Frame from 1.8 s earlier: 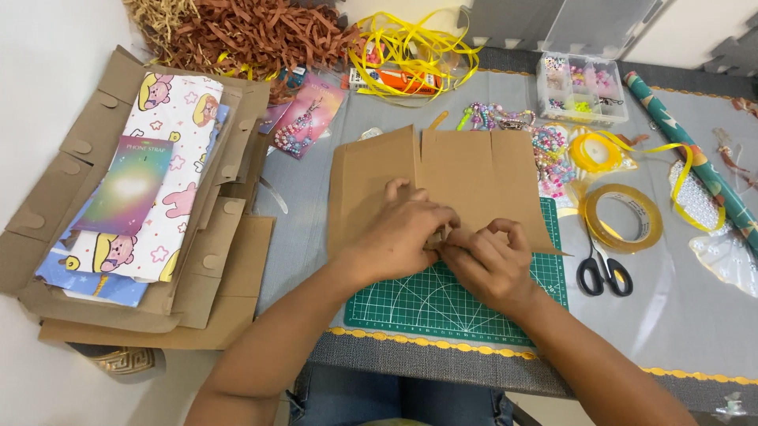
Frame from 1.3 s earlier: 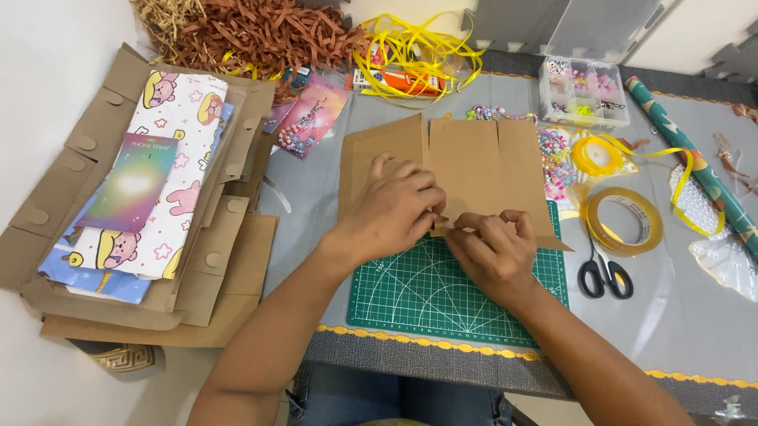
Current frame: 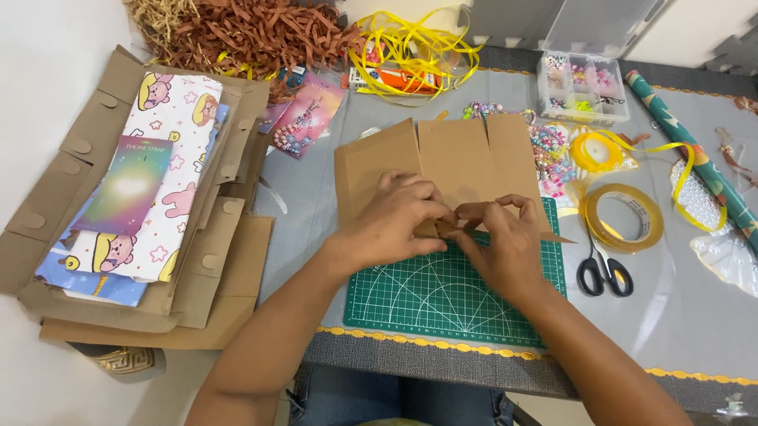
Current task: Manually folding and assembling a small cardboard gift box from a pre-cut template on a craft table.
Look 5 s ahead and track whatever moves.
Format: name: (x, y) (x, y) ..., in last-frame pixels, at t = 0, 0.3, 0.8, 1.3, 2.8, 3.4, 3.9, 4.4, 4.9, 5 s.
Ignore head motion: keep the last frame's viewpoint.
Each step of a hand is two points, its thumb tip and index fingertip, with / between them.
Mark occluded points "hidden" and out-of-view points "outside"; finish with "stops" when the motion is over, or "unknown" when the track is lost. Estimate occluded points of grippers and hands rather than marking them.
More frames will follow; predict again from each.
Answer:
brown cardboard gift box template: (443, 173) (443, 172) (418, 173) (411, 168) (387, 184) (375, 189) (372, 191) stops
left hand: (445, 245)/(441, 228) (442, 249)/(449, 216) (426, 230)/(425, 229) (398, 209)/(402, 210) (430, 223)/(422, 237) (454, 231)/(443, 238) (437, 235)/(437, 240) stops
right hand: (451, 224)/(462, 220) (447, 229)/(462, 219) (455, 225)/(470, 207) (488, 296)/(484, 216) (462, 231)/(460, 236) (444, 250)/(442, 257) (441, 247)/(445, 256) (447, 250)/(450, 262) (446, 251)/(446, 265) (444, 249)/(439, 259)

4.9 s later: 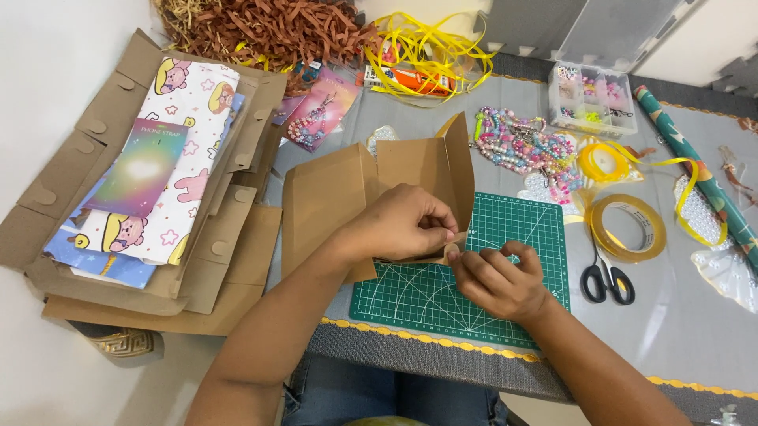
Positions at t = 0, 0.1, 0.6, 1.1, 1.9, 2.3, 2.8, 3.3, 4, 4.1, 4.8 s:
brown cardboard gift box template: (385, 189) (385, 189) (388, 190) (382, 190) (382, 189) (378, 188) (382, 191) (385, 191) (471, 188) (489, 183) (457, 222)
left hand: (450, 236)/(453, 239) (448, 232)/(453, 238) (448, 239)/(454, 244) (446, 233)/(453, 241) (443, 239)/(448, 240) (445, 235)/(449, 231) (455, 239)/(459, 238) (453, 252)/(456, 244) (431, 245)/(446, 259) (431, 247)/(443, 264) (376, 191)/(373, 199)
right hand: (456, 250)/(455, 263) (455, 247)/(449, 257) (447, 257)/(452, 274) (448, 254)/(456, 268) (458, 249)/(458, 253) (459, 245)/(455, 248) (470, 233)/(466, 246) (467, 237)/(466, 241) (634, 183)/(585, 186) (682, 166)/(617, 168) (508, 227)/(504, 189)

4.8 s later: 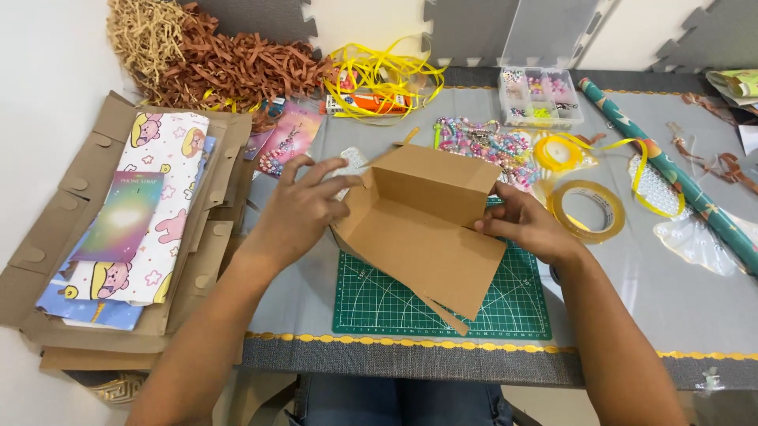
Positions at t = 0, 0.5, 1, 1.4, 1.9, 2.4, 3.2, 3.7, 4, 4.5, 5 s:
brown cardboard gift box template: (424, 227) (419, 222) (413, 213) (413, 220) (415, 218) (415, 210) (418, 198) (420, 207) (423, 203) (424, 190) (433, 188)
left hand: (345, 209)/(343, 217) (393, 284)/(405, 289) (338, 249)/(355, 269) (349, 284)/(349, 267) (362, 271)/(354, 269) (380, 241)/(381, 242) (383, 245)/(381, 243) (360, 271)/(381, 278) (372, 267)/(387, 270) (382, 228)/(388, 226) (368, 242)/(377, 241)
right hand: (472, 225)/(464, 191) (482, 230)/(511, 231) (427, 327)/(406, 244) (418, 319)/(417, 265) (418, 306)/(409, 274) (406, 296)/(402, 267) (440, 249)/(434, 214) (449, 246)/(449, 240) (422, 240)/(432, 225) (422, 242)/(426, 223) (430, 239)/(433, 249)

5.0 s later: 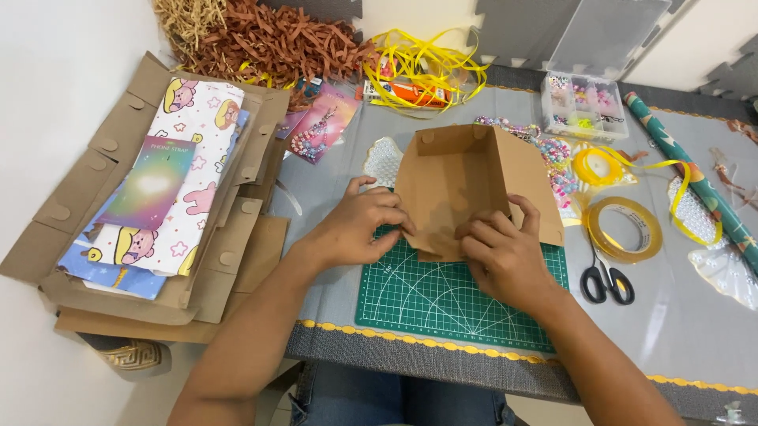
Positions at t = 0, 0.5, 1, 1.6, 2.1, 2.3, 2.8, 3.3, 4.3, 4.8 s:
brown cardboard gift box template: (471, 189) (478, 195) (487, 209) (480, 191) (483, 191) (477, 191) (472, 192) (464, 189) (473, 202) (463, 168)
left hand: (397, 237)/(406, 236) (415, 266)/(406, 243) (434, 235)/(425, 235) (462, 241)/(464, 230) (446, 226)/(443, 231) (444, 226)/(440, 233) (438, 221)/(430, 241) (416, 223)/(419, 183) (374, 262)/(372, 280) (394, 251)/(397, 255)
right hand: (462, 240)/(464, 251) (465, 250)/(469, 258) (452, 282)/(476, 252) (433, 248)/(449, 250) (433, 244)/(447, 247) (437, 244)/(450, 251) (425, 252)/(439, 255) (452, 292)/(459, 253) (454, 237)/(465, 245) (443, 228)/(430, 215)

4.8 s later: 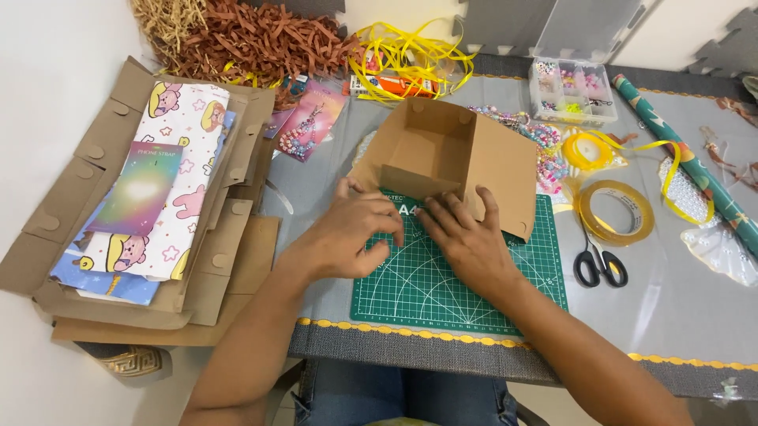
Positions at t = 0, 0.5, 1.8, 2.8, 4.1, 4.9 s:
brown cardboard gift box template: (450, 160) (452, 175) (445, 174) (437, 176) (457, 175) (459, 184)
left hand: (385, 246)/(388, 250) (398, 212)/(392, 210) (425, 257)/(410, 221) (355, 181)/(365, 171) (423, 225)/(421, 224) (417, 238)/(418, 236)
right hand: (434, 221)/(420, 209) (450, 218)/(457, 220) (453, 240)/(435, 218) (435, 196)/(422, 182) (424, 241)/(428, 240) (431, 243)/(433, 249)

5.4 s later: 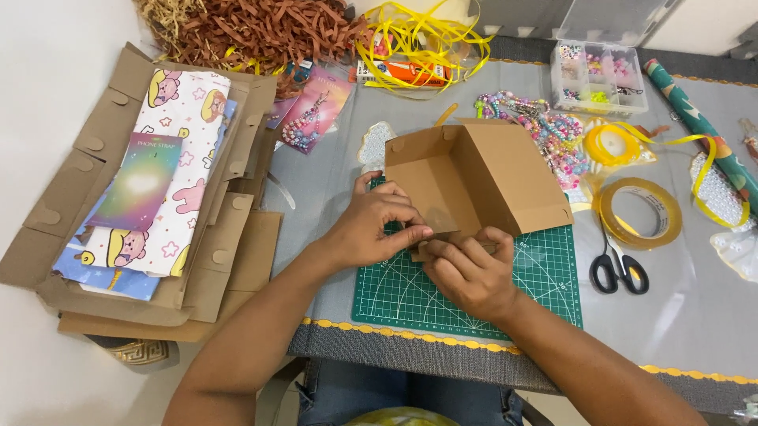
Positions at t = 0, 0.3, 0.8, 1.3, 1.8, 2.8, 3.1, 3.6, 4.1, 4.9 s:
left hand: (428, 230)/(420, 237) (427, 230)/(416, 237) (428, 236)/(418, 245) (429, 230)/(424, 235) (427, 224)/(423, 235) (428, 230)/(423, 235) (427, 229)/(426, 232) (424, 234)/(428, 231) (424, 245)/(425, 225) (423, 236)/(421, 225)
right hand: (423, 251)/(434, 264) (439, 247)/(439, 246) (434, 251)/(438, 261) (431, 242)/(435, 244) (434, 246)/(438, 257) (428, 244)/(436, 260) (428, 235)/(435, 256) (427, 234)/(429, 250) (429, 224)/(440, 230) (424, 229)/(430, 219)

